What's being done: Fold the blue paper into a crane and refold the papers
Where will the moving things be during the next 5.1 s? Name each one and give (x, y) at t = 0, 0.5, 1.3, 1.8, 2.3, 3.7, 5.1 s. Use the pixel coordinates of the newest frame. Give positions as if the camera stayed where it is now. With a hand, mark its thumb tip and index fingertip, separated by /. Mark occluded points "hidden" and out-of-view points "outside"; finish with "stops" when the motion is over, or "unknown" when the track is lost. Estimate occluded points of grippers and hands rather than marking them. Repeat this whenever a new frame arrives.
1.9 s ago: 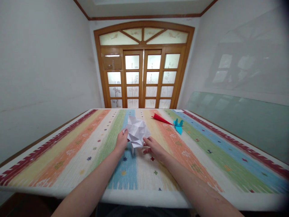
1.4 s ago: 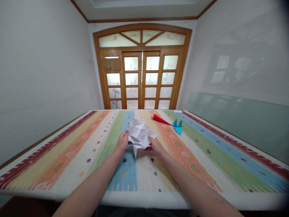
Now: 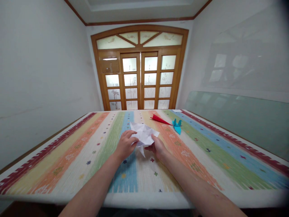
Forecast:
white creased paper: (143, 136) (143, 136) (143, 137) (143, 136) (144, 133) (142, 140) (140, 144)
left hand: (137, 142)/(139, 142) (138, 145)/(140, 146) (139, 145)/(141, 144) (134, 138)/(136, 138) (131, 135)/(133, 135) (119, 131)/(120, 131) (127, 134)/(128, 134)

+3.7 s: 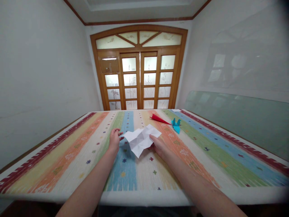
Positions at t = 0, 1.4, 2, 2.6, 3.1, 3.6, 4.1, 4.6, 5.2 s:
white creased paper: (141, 139) (140, 143) (138, 142) (137, 143) (146, 138) (140, 137) (138, 137) (141, 137) (137, 133)
left hand: (119, 131)/(120, 130) (127, 133)/(128, 134) (124, 134)/(126, 132) (123, 132)/(124, 129) (132, 138)/(132, 136) (130, 137)/(130, 134) (130, 137)/(129, 130) (127, 135)/(127, 132) (126, 132)/(125, 129)
right hand: (149, 135)/(148, 135) (150, 137)/(149, 132) (151, 134)/(148, 131) (152, 134)/(149, 130) (157, 131)/(156, 129) (151, 133)/(152, 130) (146, 139)/(147, 132) (154, 132)/(155, 126) (149, 135)/(148, 127)

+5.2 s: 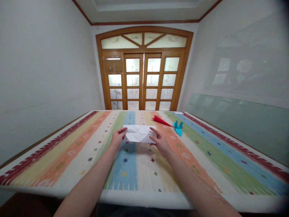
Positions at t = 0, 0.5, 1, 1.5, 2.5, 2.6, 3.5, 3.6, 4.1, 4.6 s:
white creased paper: (139, 133) (138, 134) (138, 135) (138, 145) (125, 134) (129, 134) (97, 131) (93, 130) stops
left hand: (128, 131)/(127, 129) (127, 131)/(126, 128) (126, 131)/(126, 130) (125, 142)/(127, 143) (113, 135)/(112, 130) (117, 137)/(117, 132) unknown
right hand: (151, 136)/(151, 128) (150, 137)/(149, 131) (152, 134)/(150, 131) (151, 139)/(150, 134) (148, 145)/(146, 140) (148, 145)/(146, 140) (148, 145)/(145, 142) stops

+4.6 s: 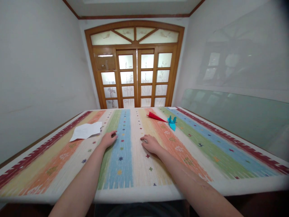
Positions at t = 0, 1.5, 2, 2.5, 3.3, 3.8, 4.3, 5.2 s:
blue paper crane: (172, 124) (172, 123) (161, 126) (144, 130) (144, 141) (143, 142) (142, 145) (142, 141)
left hand: (117, 136)/(117, 132) (120, 130)/(117, 127) unknown
right hand: (143, 144)/(140, 140) (174, 121)/(176, 120) unknown

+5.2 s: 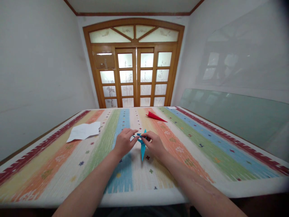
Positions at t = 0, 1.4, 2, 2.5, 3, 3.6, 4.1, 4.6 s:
blue paper crane: (143, 143) (134, 144) (139, 147) (140, 139) (144, 131) (139, 139) (141, 137) (141, 139)
left hand: (138, 137)/(138, 132) (135, 132)/(135, 129) (135, 132)/(138, 131) (134, 132)/(135, 133) (130, 131)/(130, 131) (137, 134)/(136, 136) (137, 134)/(137, 136) (139, 137)/(139, 139)
right hand: (143, 139)/(141, 137) (142, 137)/(140, 136) (139, 142)/(140, 144) (143, 136)/(142, 137) (150, 130)/(150, 130) (143, 139)/(141, 138) (144, 134)/(144, 134) (143, 135)/(145, 135)

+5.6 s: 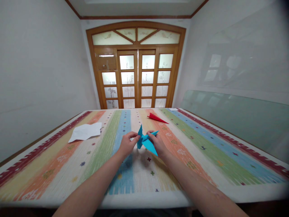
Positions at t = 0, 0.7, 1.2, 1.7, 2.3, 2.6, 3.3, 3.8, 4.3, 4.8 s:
blue paper crane: (144, 140) (136, 132) (137, 137) (140, 141) (140, 141) (141, 141) (143, 140) (140, 141) (141, 141) (142, 142)
left hand: (140, 136)/(140, 138) (132, 130)/(133, 130) (133, 131)/(134, 132) (133, 131)/(134, 134) (141, 138)/(139, 133) (141, 138)/(139, 136) (138, 138)/(139, 134) (136, 136)/(138, 133) (141, 141)/(141, 134) (141, 143)/(143, 133)
right hand: (148, 133)/(149, 134) (149, 134)/(149, 134) (145, 137)/(144, 135) (143, 139)/(144, 140) (143, 140)/(142, 138) (142, 140)/(142, 140) (145, 136)/(145, 137) (143, 138)/(140, 134) (144, 139)/(143, 135) (144, 140)/(143, 134)

